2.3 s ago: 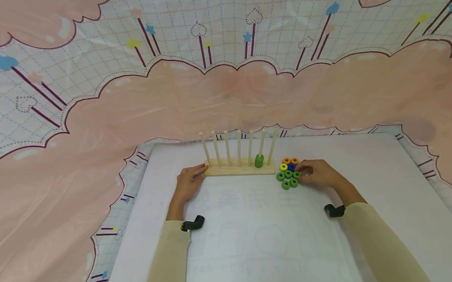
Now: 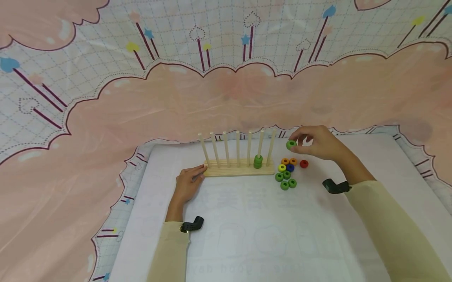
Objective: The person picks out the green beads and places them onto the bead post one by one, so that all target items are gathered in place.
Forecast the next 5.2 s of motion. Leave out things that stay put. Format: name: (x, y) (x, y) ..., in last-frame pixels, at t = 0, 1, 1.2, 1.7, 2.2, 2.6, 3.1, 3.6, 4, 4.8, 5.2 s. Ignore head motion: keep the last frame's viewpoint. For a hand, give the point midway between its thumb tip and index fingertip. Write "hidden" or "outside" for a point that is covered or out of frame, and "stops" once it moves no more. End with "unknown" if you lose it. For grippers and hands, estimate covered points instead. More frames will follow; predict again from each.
green wooden bead: (291, 145) (274, 128) (270, 127) (264, 129) (262, 133) (262, 133) (259, 155) stops
right hand: (286, 146) (268, 129) (265, 128) (258, 130) (257, 134) (257, 134) (257, 133) (264, 135) (277, 144) (286, 166) (285, 173)

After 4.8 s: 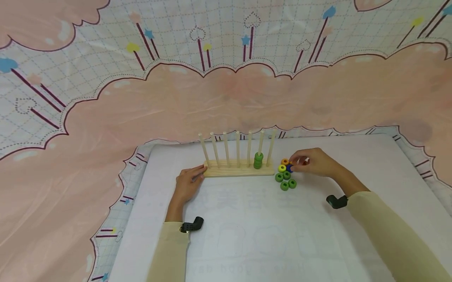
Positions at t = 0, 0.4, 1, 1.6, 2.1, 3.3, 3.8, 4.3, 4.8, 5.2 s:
green wooden bead: (287, 175) (287, 175) (287, 175) (287, 174) (289, 167) (287, 146) (283, 137) (273, 128) (265, 127) (262, 130)
right hand: (286, 166) (285, 173) (282, 176) (281, 175) (285, 170) (282, 148) (277, 138) (268, 129) (261, 129) (258, 133)

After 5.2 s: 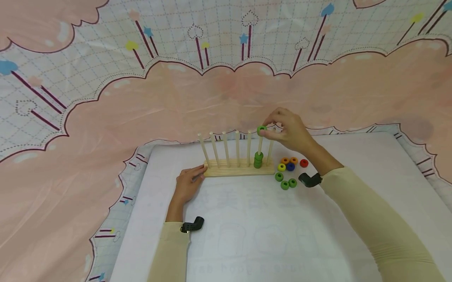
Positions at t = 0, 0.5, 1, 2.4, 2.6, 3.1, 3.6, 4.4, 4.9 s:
green wooden bead: (262, 129) (261, 132) (259, 152) stops
green wooden bead: (279, 177) (279, 177) (279, 177) (279, 177) (279, 177) (279, 176) (281, 176) (286, 165) (286, 160)
right hand: (257, 132) (257, 133) (262, 132) (275, 177) (275, 178) (274, 177) (276, 176) (281, 167) (282, 163)

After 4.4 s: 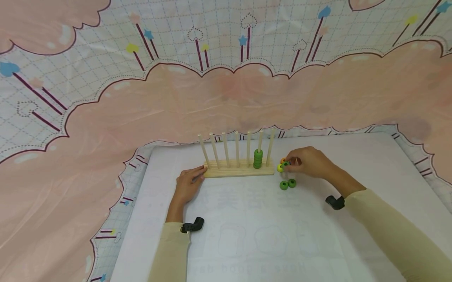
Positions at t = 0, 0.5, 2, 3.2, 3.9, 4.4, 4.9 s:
green wooden bead: (285, 165) (285, 160) (276, 138) (260, 131) (261, 132) (259, 149) (259, 149)
right hand: (281, 168) (281, 163) (273, 140) (255, 133) (256, 133) (259, 130) (282, 134)

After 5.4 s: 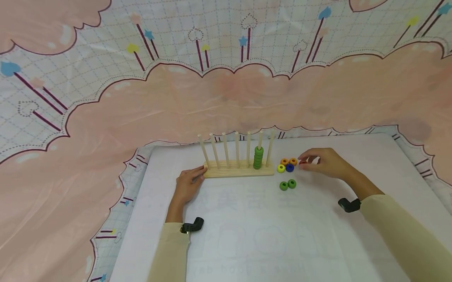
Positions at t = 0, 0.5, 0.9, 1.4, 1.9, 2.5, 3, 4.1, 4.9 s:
green wooden bead: (292, 184) (292, 184) (292, 184) (292, 183) (292, 179) (292, 171) (291, 158) (280, 135) (264, 129)
right hand: (294, 164) (290, 182) (288, 184) (288, 184) (288, 181) (289, 173) (288, 160) (277, 136) (261, 130)

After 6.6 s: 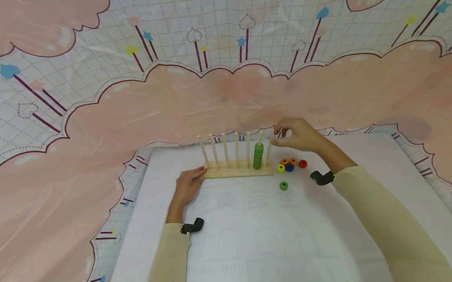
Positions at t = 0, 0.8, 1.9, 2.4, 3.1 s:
right hand: (267, 139) (279, 167) (279, 186) stops

